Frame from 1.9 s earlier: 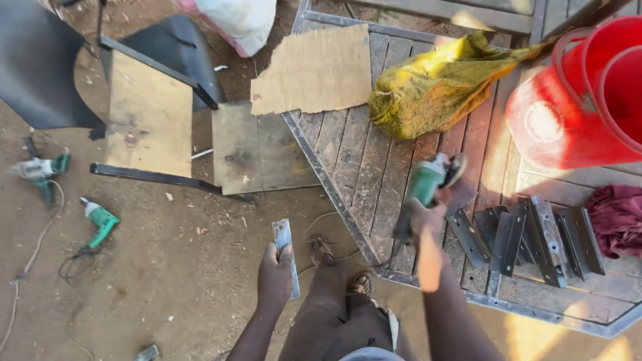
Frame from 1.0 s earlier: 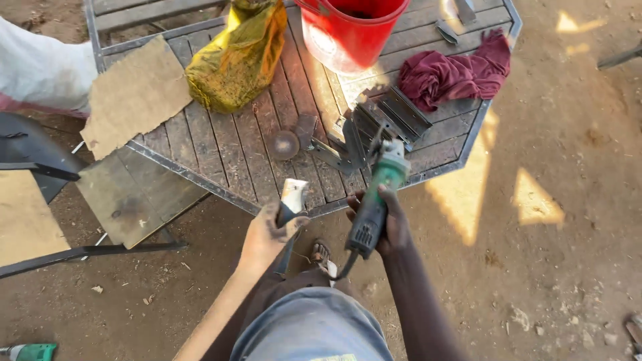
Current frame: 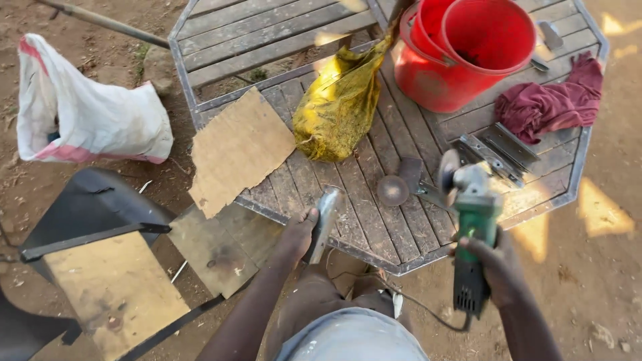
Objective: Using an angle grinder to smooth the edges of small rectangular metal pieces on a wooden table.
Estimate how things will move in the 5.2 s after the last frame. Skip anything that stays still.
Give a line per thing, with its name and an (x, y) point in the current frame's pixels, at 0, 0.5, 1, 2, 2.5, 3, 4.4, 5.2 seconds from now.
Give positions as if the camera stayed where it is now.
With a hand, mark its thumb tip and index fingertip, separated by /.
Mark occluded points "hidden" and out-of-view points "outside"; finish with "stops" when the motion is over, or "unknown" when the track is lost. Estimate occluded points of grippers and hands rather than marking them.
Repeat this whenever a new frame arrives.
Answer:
green angle grinder: (475, 229) (440, 235) (450, 224) (441, 222) (443, 227) (443, 228) (458, 236) (458, 250)
metal angle bracket: (322, 227) (356, 229) (370, 232) (366, 212) (358, 212) (348, 202) (350, 190) (358, 193)
left hand: (316, 209)/(324, 223) (346, 208)/(350, 227) (364, 212)/(363, 220) (364, 223)/(360, 220) (360, 219)/(351, 208) (349, 213)/(349, 211) (342, 178)/(343, 197) (352, 180)/(352, 182)
right hand: (463, 243)/(468, 230) (433, 256)/(442, 231) (440, 247)/(451, 215) (432, 248)/(444, 213) (433, 251)/(447, 216) (432, 249)/(437, 215) (450, 262)/(464, 228) (455, 273)/(467, 239)

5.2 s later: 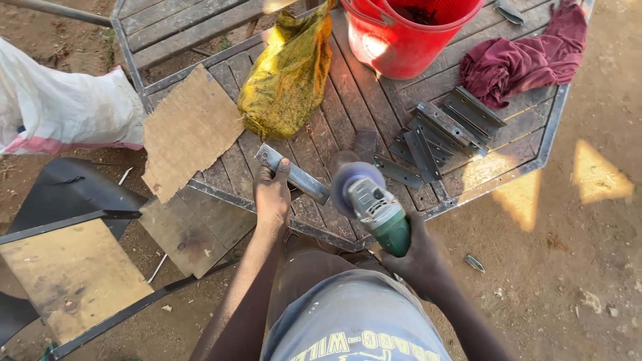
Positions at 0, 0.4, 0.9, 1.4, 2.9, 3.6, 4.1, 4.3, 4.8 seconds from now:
green angle grinder: (388, 231) (388, 232) (388, 228) (388, 225) (420, 211) (430, 212) (418, 224) (406, 226) (425, 222)
metal angle bracket: (293, 173) (295, 179) (295, 176) (296, 177) (319, 196) (301, 189) (305, 167) (323, 173) (309, 154)
left hand: (285, 161)/(286, 163) (285, 166)/(286, 171) (293, 160)/(293, 167) (292, 162)/(291, 168) (311, 166)/(317, 176) (297, 170)/(299, 178) (271, 135)/(281, 143) (288, 142)/(303, 144) (274, 120)/(291, 130)
right hand: (381, 255)/(401, 219) (379, 256)/(400, 218) (379, 254)/(398, 216) (379, 251)/(400, 214) (406, 234)/(427, 201) (414, 233)/(435, 202) (408, 246)/(432, 212) (398, 248)/(419, 211) (409, 250)/(416, 211)

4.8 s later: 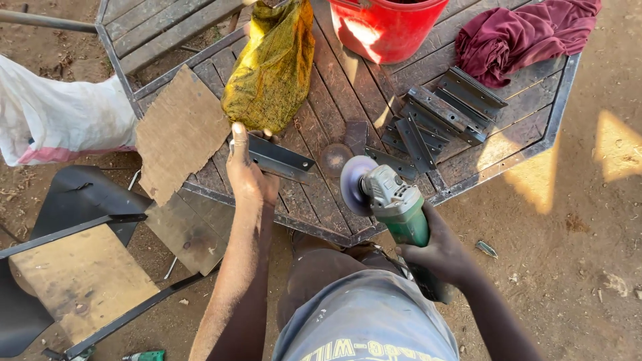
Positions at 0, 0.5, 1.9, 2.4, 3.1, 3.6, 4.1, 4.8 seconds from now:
green angle grinder: (406, 223) (394, 225) (438, 236) (437, 239) (447, 230) (435, 223) (436, 222) (528, 248)
metal angle bracket: (278, 159) (289, 142) (332, 190) (332, 210) (331, 187) (342, 199) (330, 212) (268, 184)
metal angle bracket: (392, 163) (392, 163) (392, 163) (392, 163) (392, 163) (392, 163) (392, 163) (404, 154)
left hand: (236, 128)/(258, 135) (231, 93)/(260, 105) (331, 183)/(325, 196) (344, 191)/(333, 203) (343, 192)/(331, 199) (346, 175)/(342, 191) (327, 190)/(329, 200) (382, 156)/(389, 155)
right hand: (388, 253)/(398, 211) (387, 259)/(397, 218) (433, 254)/(432, 228) (428, 259)/(431, 231) (429, 248)/(443, 223) (424, 250)/(442, 216) (418, 242)/(437, 215) (511, 248)/(526, 242)

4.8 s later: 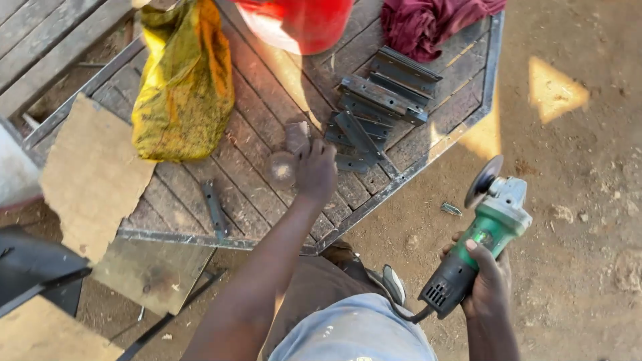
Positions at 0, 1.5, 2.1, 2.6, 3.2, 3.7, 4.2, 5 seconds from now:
green angle grinder: (483, 239) (377, 215) (386, 227) (389, 236) (393, 242) (396, 227) (391, 223) (401, 217)
metal angle bracket: (346, 161) (252, 307) (291, 245) (293, 263) (298, 321) (284, 304) (316, 313) (335, 270)
left hand: (327, 162)/(334, 159) (287, 200)/(286, 209) (283, 188)/(289, 187) (286, 194)/(293, 193) (286, 206)/(298, 208) (291, 213)/(291, 193) (305, 215)/(310, 200) (299, 204)/(303, 192)
right hand: (468, 244)/(481, 230) (361, 246)/(381, 207) (372, 257)/(392, 215) (372, 270)/(393, 229) (377, 271)/(393, 233) (381, 258)/(400, 218) (382, 256)/(397, 206) (390, 247)/(395, 207)

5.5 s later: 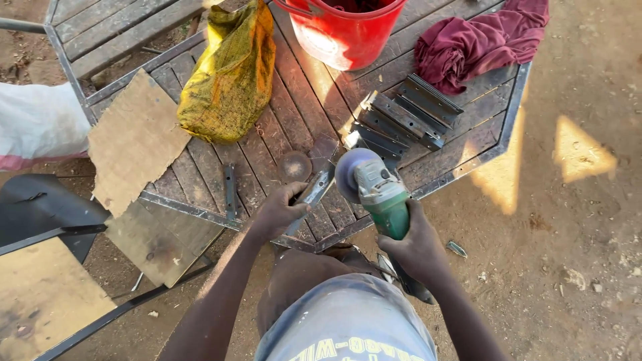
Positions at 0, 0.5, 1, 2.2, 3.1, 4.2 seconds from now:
green angle grinder: (388, 214) (390, 214) (374, 229) (365, 237) (379, 238) (375, 245)
metal angle bracket: (311, 196) (298, 192) (270, 170) (273, 179) (276, 185) (290, 166)
left hand: (312, 206)/(315, 189) (291, 207)/(298, 195) (238, 150)/(249, 147) (237, 155)/(250, 166) (230, 166)/(262, 169) (268, 158)/(266, 158)
right hand: (374, 239)/(398, 205) (372, 238)/(399, 203) (363, 254)/(381, 222) (358, 263)/(373, 222) (370, 260)/(384, 226) (370, 270)/(378, 225)

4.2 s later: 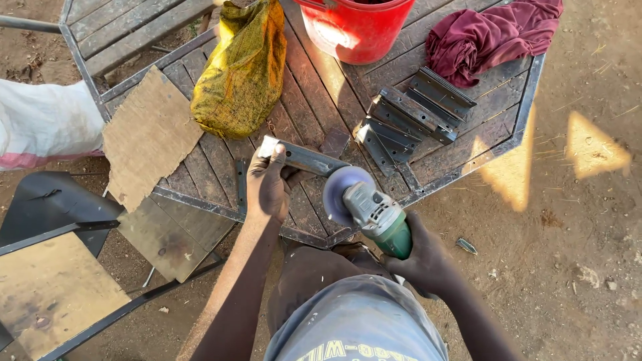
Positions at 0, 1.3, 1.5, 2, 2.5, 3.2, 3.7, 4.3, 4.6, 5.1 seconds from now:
green angle grinder: (391, 236) (404, 228) (413, 230) (425, 231) (476, 267) (421, 222) (393, 224) (395, 243) (393, 253) (392, 253)
metal angle bracket: (304, 158) (271, 182) (260, 222) (249, 178) (244, 185) stops
metal angle bracket: (376, 149) (376, 149) (376, 149) (376, 149) (378, 147) (335, 198) (319, 211) (321, 219) (317, 222) (316, 221)
left hand: (284, 148)/(282, 149) (244, 164)/(250, 168) (251, 204)/(237, 201) (254, 166)/(236, 163) (387, 144)/(369, 151) (327, 175)/(324, 191) (306, 182)/(317, 189) (315, 199)/(323, 198) (313, 202)/(323, 200) (320, 221)/(323, 200)
right hand: (387, 260)/(393, 216) (390, 251)/(409, 226) (400, 248)/(417, 224) (408, 246)/(428, 228) (454, 273)/(477, 261) (406, 239)/(425, 214) (373, 248)/(401, 220) (375, 265)/(402, 240) (372, 273)/(395, 246) (378, 275)/(396, 244)

